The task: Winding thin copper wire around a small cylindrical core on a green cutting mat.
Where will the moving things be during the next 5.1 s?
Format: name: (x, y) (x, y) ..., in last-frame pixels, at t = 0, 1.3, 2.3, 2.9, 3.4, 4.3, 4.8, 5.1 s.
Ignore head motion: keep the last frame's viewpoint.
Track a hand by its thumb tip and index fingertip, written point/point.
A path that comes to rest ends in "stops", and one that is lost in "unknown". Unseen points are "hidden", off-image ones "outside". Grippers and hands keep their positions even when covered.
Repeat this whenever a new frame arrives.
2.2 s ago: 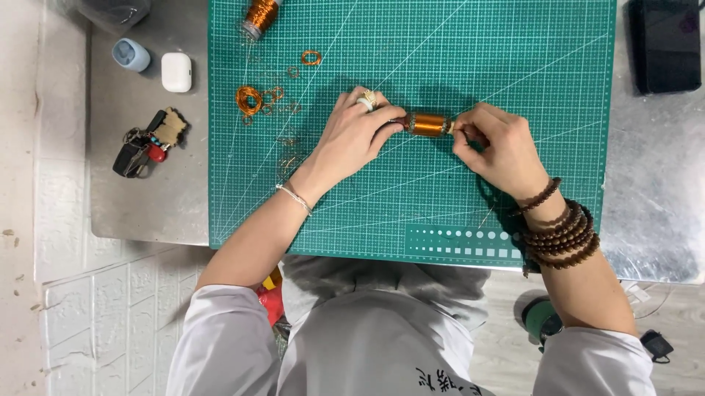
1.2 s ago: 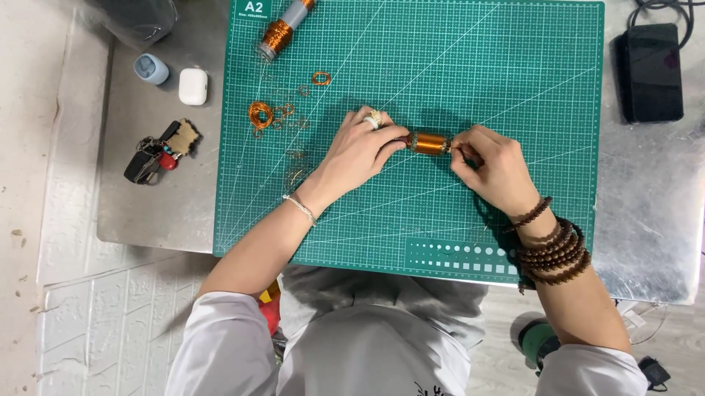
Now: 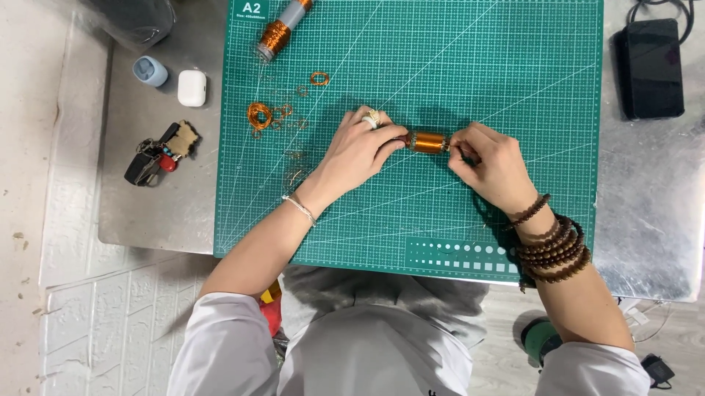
left hand: (401, 142)/(404, 136) (402, 143)/(405, 135) (402, 144)/(404, 135) (402, 144)/(405, 136) (402, 143)/(403, 136) (402, 143)/(403, 143) (382, 124)/(385, 128) (374, 114)/(378, 117)

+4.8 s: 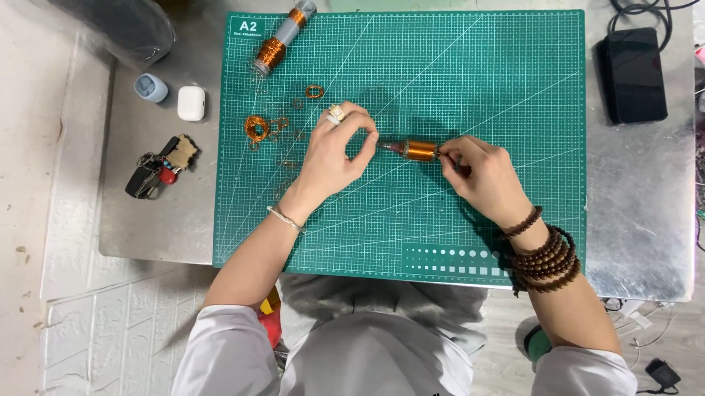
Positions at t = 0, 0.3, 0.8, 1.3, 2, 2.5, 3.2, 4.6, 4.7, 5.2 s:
small copper-wound cylindrical core with thin trailing wire: (421, 151) (421, 149) (421, 150) (436, 156) (423, 159) (421, 154) hidden (425, 167) (425, 166) (427, 160)
left hand: (374, 133)/(377, 136) (366, 124)/(371, 126) (381, 116)/(389, 119) (455, 138)/(462, 136) (410, 164)/(413, 146) (415, 163)/(417, 155) (407, 154)/(404, 163) (414, 189)/(419, 154) (412, 185)/(418, 153) (414, 172)/(421, 147)
right hand: (445, 157)/(442, 154) (445, 159)/(441, 153) (443, 159)/(442, 150) (429, 158)/(430, 152) (442, 144)/(426, 151) (430, 144)/(413, 154) (419, 144)/(396, 148) (573, 248)/(545, 244) (571, 255)/(546, 249) (574, 209)/(550, 211)

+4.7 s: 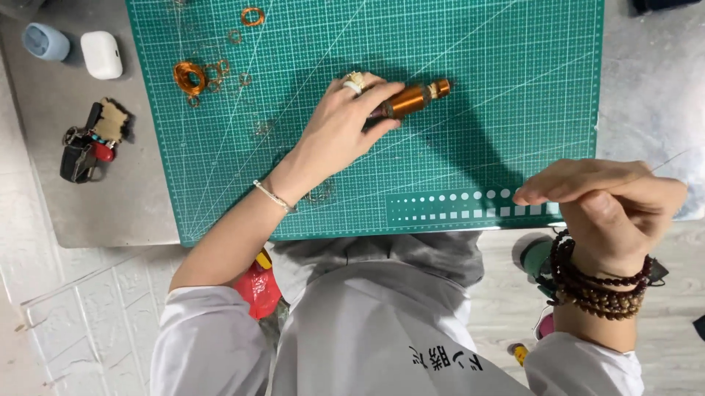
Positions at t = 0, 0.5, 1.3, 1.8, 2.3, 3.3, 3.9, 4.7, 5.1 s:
small copper-wound cylindrical core with thin trailing wire: (409, 101) (409, 93) (404, 85) (410, 91) (406, 88) (412, 86) (425, 79) (416, 101) (419, 109)
left hand: (395, 127)/(399, 85) (395, 111)/(400, 77) (388, 103)/(396, 95) (397, 106)/(402, 104) (390, 105)/(373, 100) (412, 103)/(408, 101) (435, 96)/(437, 92) (436, 78)/(435, 83) (444, 69)/(442, 82)
right hand: (588, 201)/(557, 194) (600, 148)/(567, 153) (444, 101)/(445, 110) (465, 93)/(455, 101) (467, 98)/(461, 104) (444, 88)/(435, 78) (458, 85)/(446, 85) (423, 130)/(411, 128) (410, 129)/(405, 132)

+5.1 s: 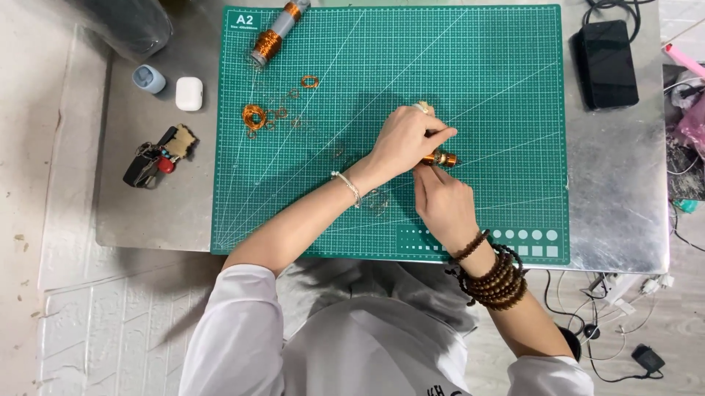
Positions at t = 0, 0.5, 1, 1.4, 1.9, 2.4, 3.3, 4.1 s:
small copper-wound cylindrical core with thin trailing wire: (430, 158) (432, 156) (434, 152) (427, 146) (427, 146) (426, 147) (436, 138) (437, 144)
left hand: (450, 131)/(448, 141) (459, 152)/(457, 154) (469, 152)/(470, 132) (444, 185)/(421, 186) (397, 146)/(400, 154) (379, 145)/(380, 150) (369, 139)/(369, 140) (338, 134)/(310, 163)
right hand: (421, 172)/(417, 176) (430, 169)/(436, 173) (452, 149)/(444, 157) (454, 147)/(444, 154) (470, 146)/(463, 164) (479, 147)/(472, 167) (520, 144)/(511, 157) (545, 148)/(532, 160)

